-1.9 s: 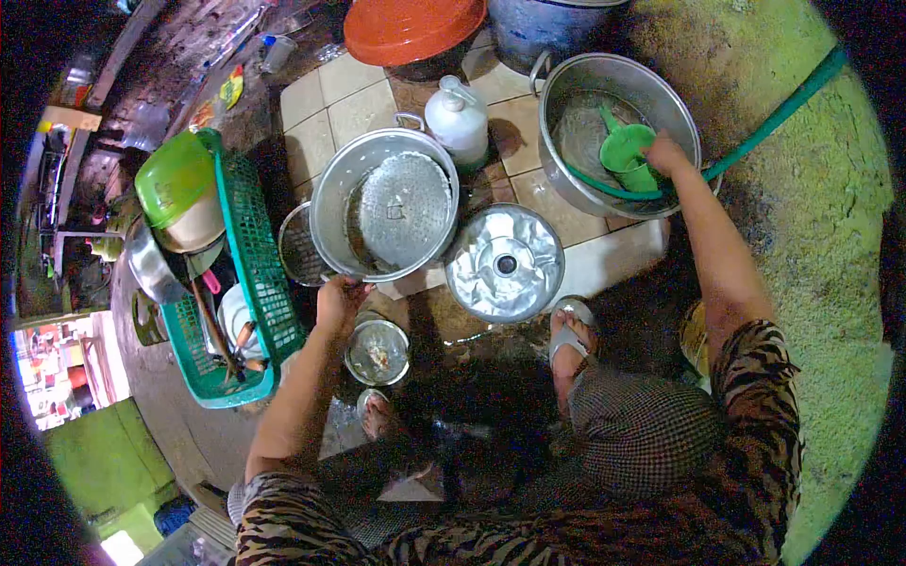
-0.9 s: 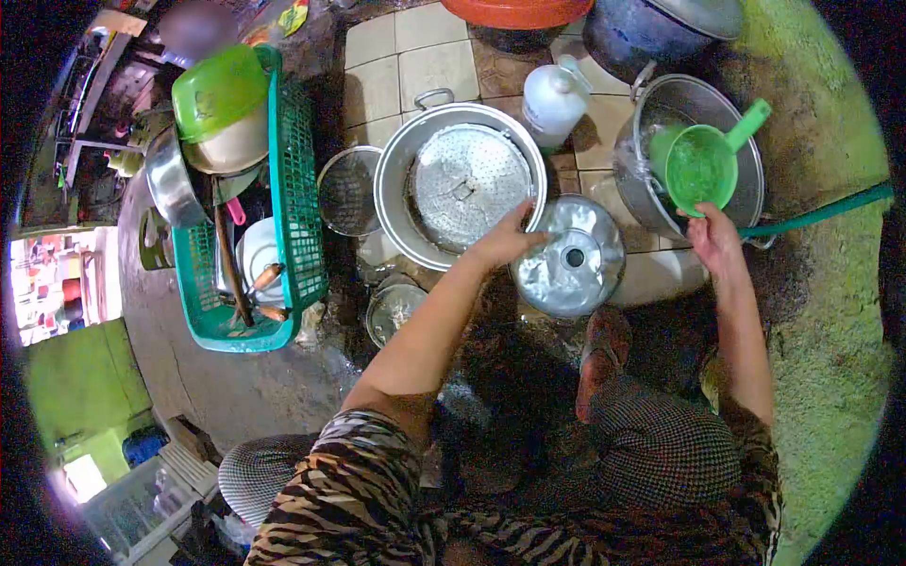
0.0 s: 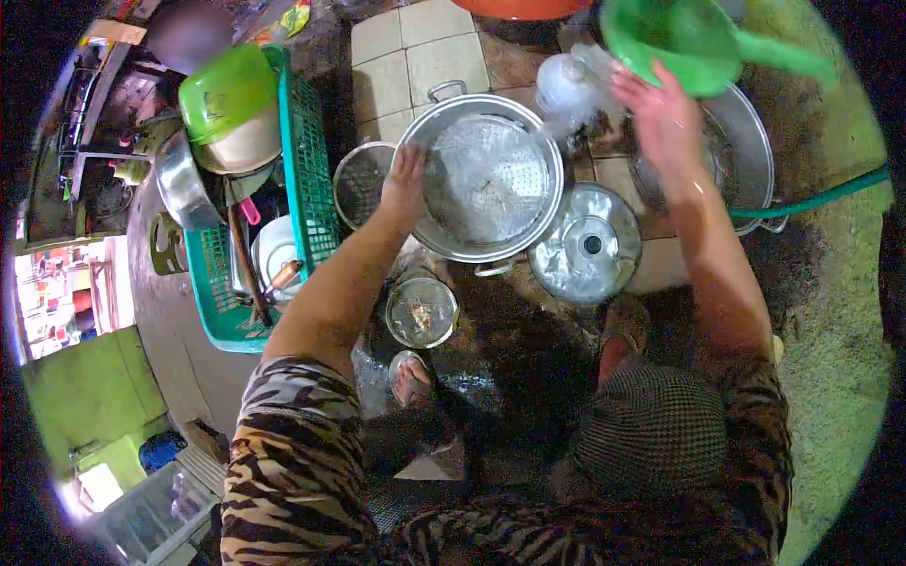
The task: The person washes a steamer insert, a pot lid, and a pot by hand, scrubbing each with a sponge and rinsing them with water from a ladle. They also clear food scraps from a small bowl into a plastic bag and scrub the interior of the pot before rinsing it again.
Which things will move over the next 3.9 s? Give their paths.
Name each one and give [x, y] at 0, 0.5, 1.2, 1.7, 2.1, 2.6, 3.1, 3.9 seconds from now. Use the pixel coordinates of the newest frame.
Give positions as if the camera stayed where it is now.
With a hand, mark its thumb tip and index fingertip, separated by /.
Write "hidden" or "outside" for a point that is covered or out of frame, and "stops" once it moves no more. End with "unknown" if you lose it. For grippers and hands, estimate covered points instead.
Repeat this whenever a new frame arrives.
aluminium steamer pot with two handles: [478, 178] [460, 200] [470, 253] [476, 284] [476, 284] [474, 285] [474, 285] [457, 283]
round perforated steamer insert: [487, 181] [469, 195] [478, 246] [478, 270] [479, 273] [477, 271] [471, 285] [507, 298]
green plastic water ladle: [672, 40] [713, 161] [682, 160] stops
left hand: [422, 185]/[419, 159] [470, 270]/[468, 262] [537, 273]/[543, 282] [460, 349]/[466, 328] [488, 344]/[484, 327] [492, 280]/[494, 269] [469, 266]/[476, 253] [430, 276]/[437, 249]
right hand: [656, 64]/[631, 59] [713, 187]/[723, 180] [586, 239]/[577, 231] [548, 240]/[549, 231] [548, 241]/[552, 232] [588, 241]/[579, 243] [572, 279]/[569, 281] [536, 269]/[536, 265]

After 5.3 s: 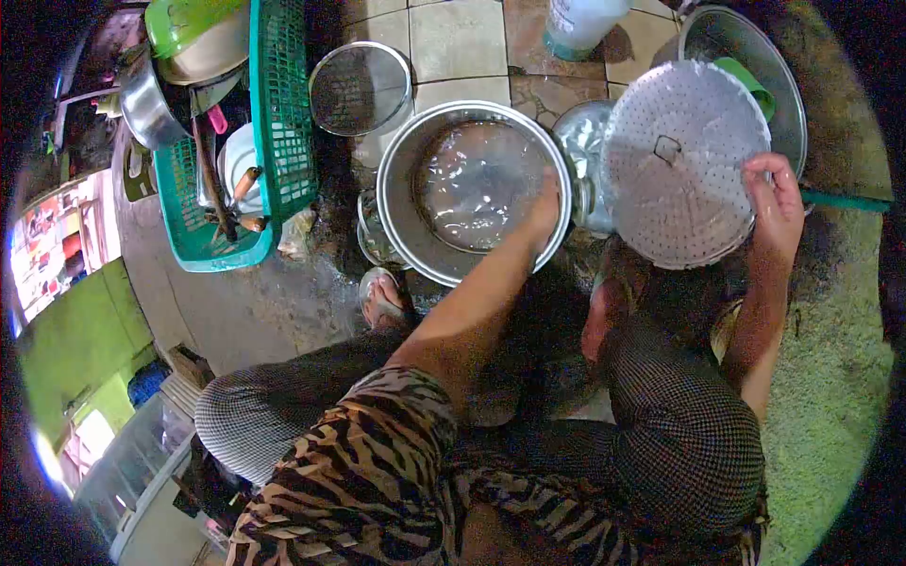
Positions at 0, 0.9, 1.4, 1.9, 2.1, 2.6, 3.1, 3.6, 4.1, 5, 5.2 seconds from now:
aluminium steamer pot with two handles: [474, 194] [463, 187] [467, 194] [453, 196] [456, 196] [456, 192] [460, 194] [459, 200] stops
round perforated steamer insert: [687, 163] [711, 182] [674, 187] [707, 263] [719, 252] [711, 255] [716, 265] stops
green-yellow scouring sponge: hidden hidden hidden hidden hidden hidden hidden [735, 300] [791, 361] [645, 30] [656, 48]
left hand: [537, 170]/[559, 183] [524, 230]/[521, 222] [541, 221]/[548, 230] [528, 226]/[516, 222] [537, 191]/[542, 217] [526, 252]/[502, 239] [463, 268]/[454, 260] [473, 296]/[464, 285] [531, 178]/[515, 170] outside outside
right hand: [751, 176]/[750, 169] [753, 198]/[755, 190] [718, 196]/[720, 192] [755, 263]/[756, 256] [756, 277]/[755, 267] [702, 289]/[705, 280] [795, 382]/[788, 377] [725, 295]/[731, 294] [797, 382]/[796, 352] [670, 28]/[646, 13] [691, 28]/[661, 22]

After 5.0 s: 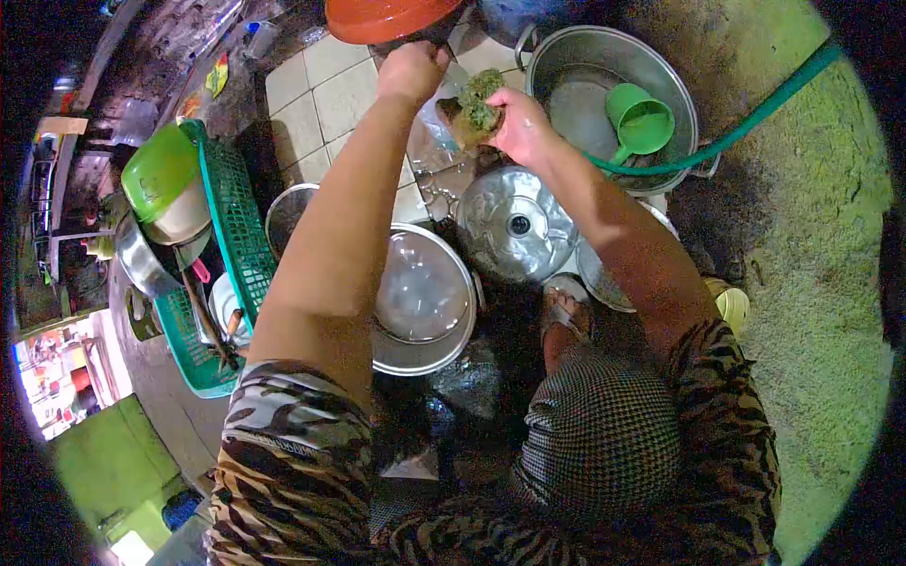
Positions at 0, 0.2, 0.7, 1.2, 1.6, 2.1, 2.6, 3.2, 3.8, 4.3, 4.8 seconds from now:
dented metal pot lid with black knob: [518, 225] [518, 225] [520, 233] [503, 224] [295, 352] [279, 439] [313, 334] [302, 370] [333, 363] [289, 310] [348, 350]
green-yellow scouring sponge: [474, 109] [482, 122] [531, 246] [556, 235] [363, 350] [244, 393] [272, 145] [294, 195] [265, 250] [287, 210] [291, 152]
left hand: [446, 52]/[432, 60] [446, 49]/[430, 58] [299, 343]/[310, 344] [264, 364]/[304, 351] [154, 393]/[210, 355] [166, 481]/[218, 452] [256, 388]/[282, 362] [256, 438]/[275, 410] [245, 390]/[276, 373] [191, 341]/[242, 318] [231, 361]/[275, 349]
right hand: [491, 96]/[472, 92] [499, 88]/[480, 96] [517, 240]/[523, 220] [540, 209]/[523, 198] [304, 373]/[292, 259] [156, 381]/[194, 334] [233, 181]/[277, 146] [238, 219]/[267, 178] [204, 280]/[230, 258] [263, 225]/[274, 214] [232, 192]/[273, 183]

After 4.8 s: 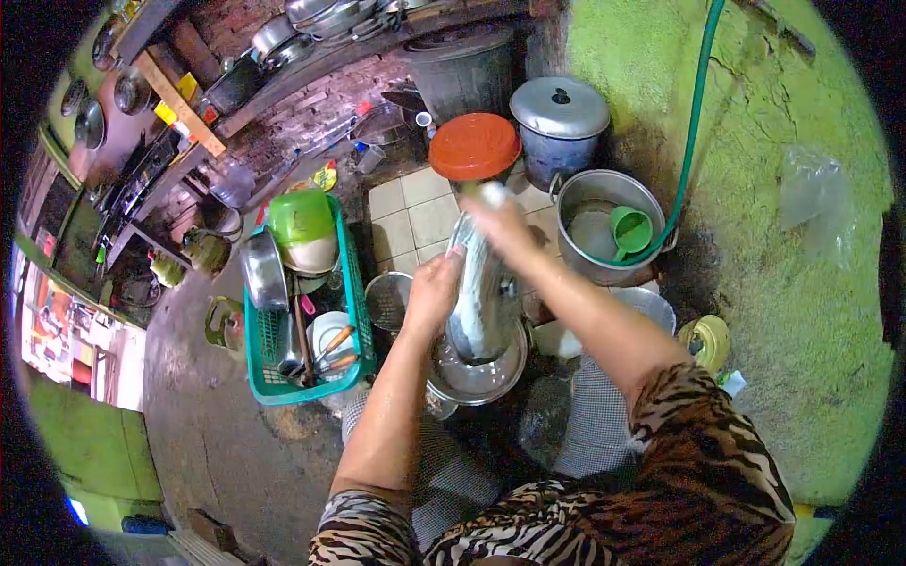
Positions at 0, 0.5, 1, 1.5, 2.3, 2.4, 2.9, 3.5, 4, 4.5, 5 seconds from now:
dented metal pot lid with black knob: [486, 287] [474, 297] [482, 271] [462, 276] [485, 304] [489, 282] [477, 277] [501, 285] [495, 299] [487, 292] [498, 277]
green-yellow scouring sponge: [488, 197] [447, 232] [512, 188] [471, 221] [454, 228] [500, 192] [501, 214] [514, 198] [475, 220] [495, 200] [526, 188]
left hand: [455, 251]/[465, 263] [465, 271]/[459, 282] [465, 254]/[466, 270] [444, 249]/[449, 261] [466, 272]/[462, 273] [466, 269]/[466, 274] [465, 257]/[467, 265] [489, 273]/[490, 276] [473, 277]/[467, 290] [463, 266]/[462, 285] [470, 257]/[470, 271]
right hand: [466, 201]/[471, 209] [442, 243]/[456, 228] [497, 183]/[490, 194] [457, 220]/[458, 217] [460, 230]/[474, 224] [486, 195]/[488, 202] [484, 214]/[478, 217] [499, 209]/[501, 211] [467, 234]/[484, 230] [486, 197]/[482, 204] [514, 175]/[504, 188]

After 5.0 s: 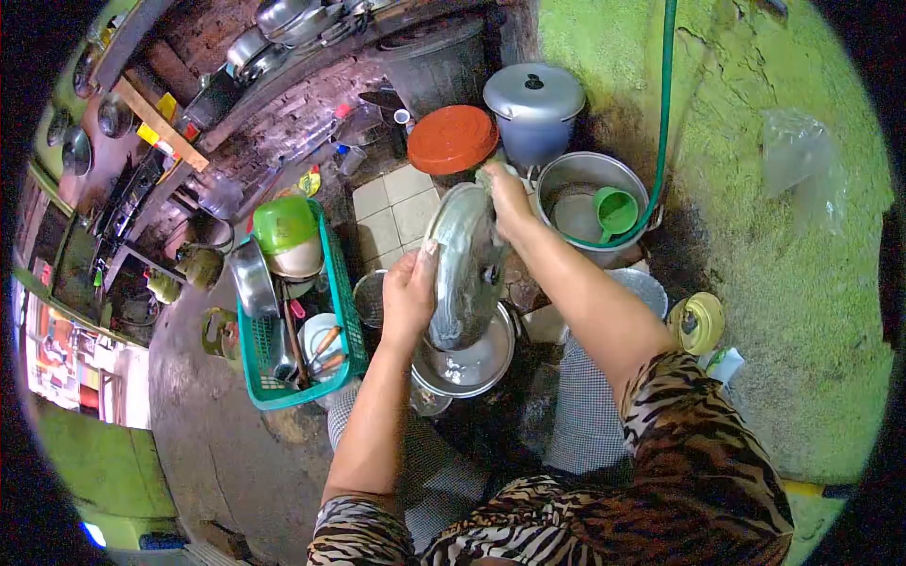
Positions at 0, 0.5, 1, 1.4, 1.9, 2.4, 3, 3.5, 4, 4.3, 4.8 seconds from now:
dented metal pot lid with black knob: [464, 266] [433, 262] [453, 242] [438, 233] [441, 216] [466, 233] [442, 228] [471, 239] [417, 224] [475, 234] [447, 230]
green-yellow scouring sponge: [493, 175] [447, 225] [502, 159] [479, 183] [400, 242] [436, 185] [399, 255] [452, 177] [454, 218] [434, 201] [415, 250]
left hand: [433, 249]/[437, 263] [409, 232]/[416, 250] [366, 238]/[379, 251] [387, 258]/[395, 253] [369, 248]/[385, 236] [386, 246]/[396, 245] [372, 250]/[388, 245] [402, 249]/[407, 250] [349, 249]/[369, 240] [406, 250]/[406, 241] [377, 246]/[386, 248]
right hand: [479, 163]/[471, 177] [439, 223]/[432, 213] [480, 163]/[483, 171] [466, 175]/[458, 185] [405, 263]/[405, 239] [431, 197]/[440, 186] [405, 265]/[395, 247] [445, 191]/[458, 167] [452, 223]/[452, 207] [441, 206]/[437, 181] [427, 245]/[417, 227]

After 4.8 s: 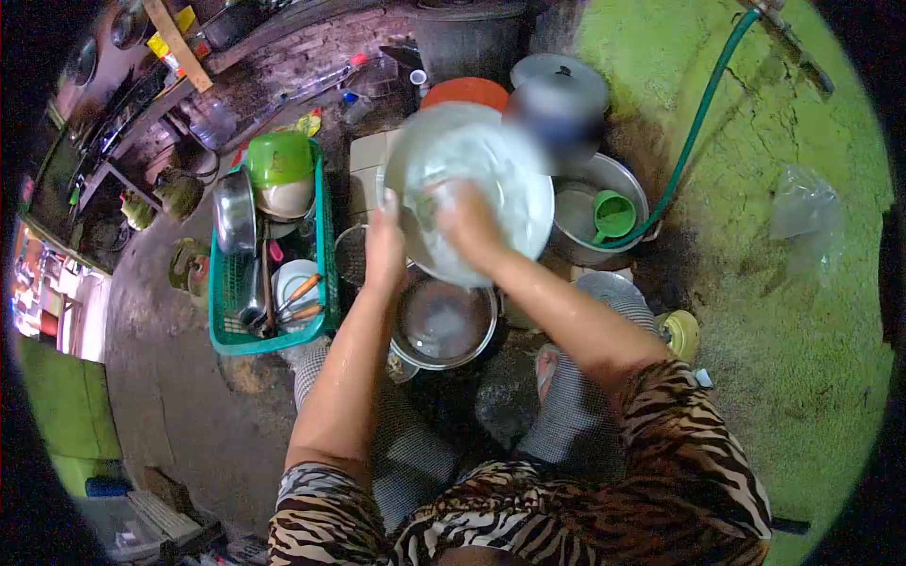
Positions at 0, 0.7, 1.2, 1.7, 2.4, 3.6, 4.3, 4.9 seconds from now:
dented metal pot lid with black knob: [467, 194] [478, 213] [540, 276] [597, 305] [568, 301] stops
green-yellow scouring sponge: [430, 207] [438, 255] [632, 160] [613, 180] [468, 309] [437, 350] [486, 282] [419, 316]
left hand: [394, 194]/[398, 199] [417, 205]/[419, 211] [509, 275]/[512, 282] [558, 316]/[552, 319] [377, 307]/[376, 313] [393, 290]/[390, 294] stops
right hand: [445, 204]/[438, 183] [433, 252]/[427, 239] [648, 142]/[627, 139] [617, 152]/[605, 161] [450, 306]/[464, 292] [422, 329]/[415, 337] [485, 297]/[485, 288] [414, 311]/[411, 314]

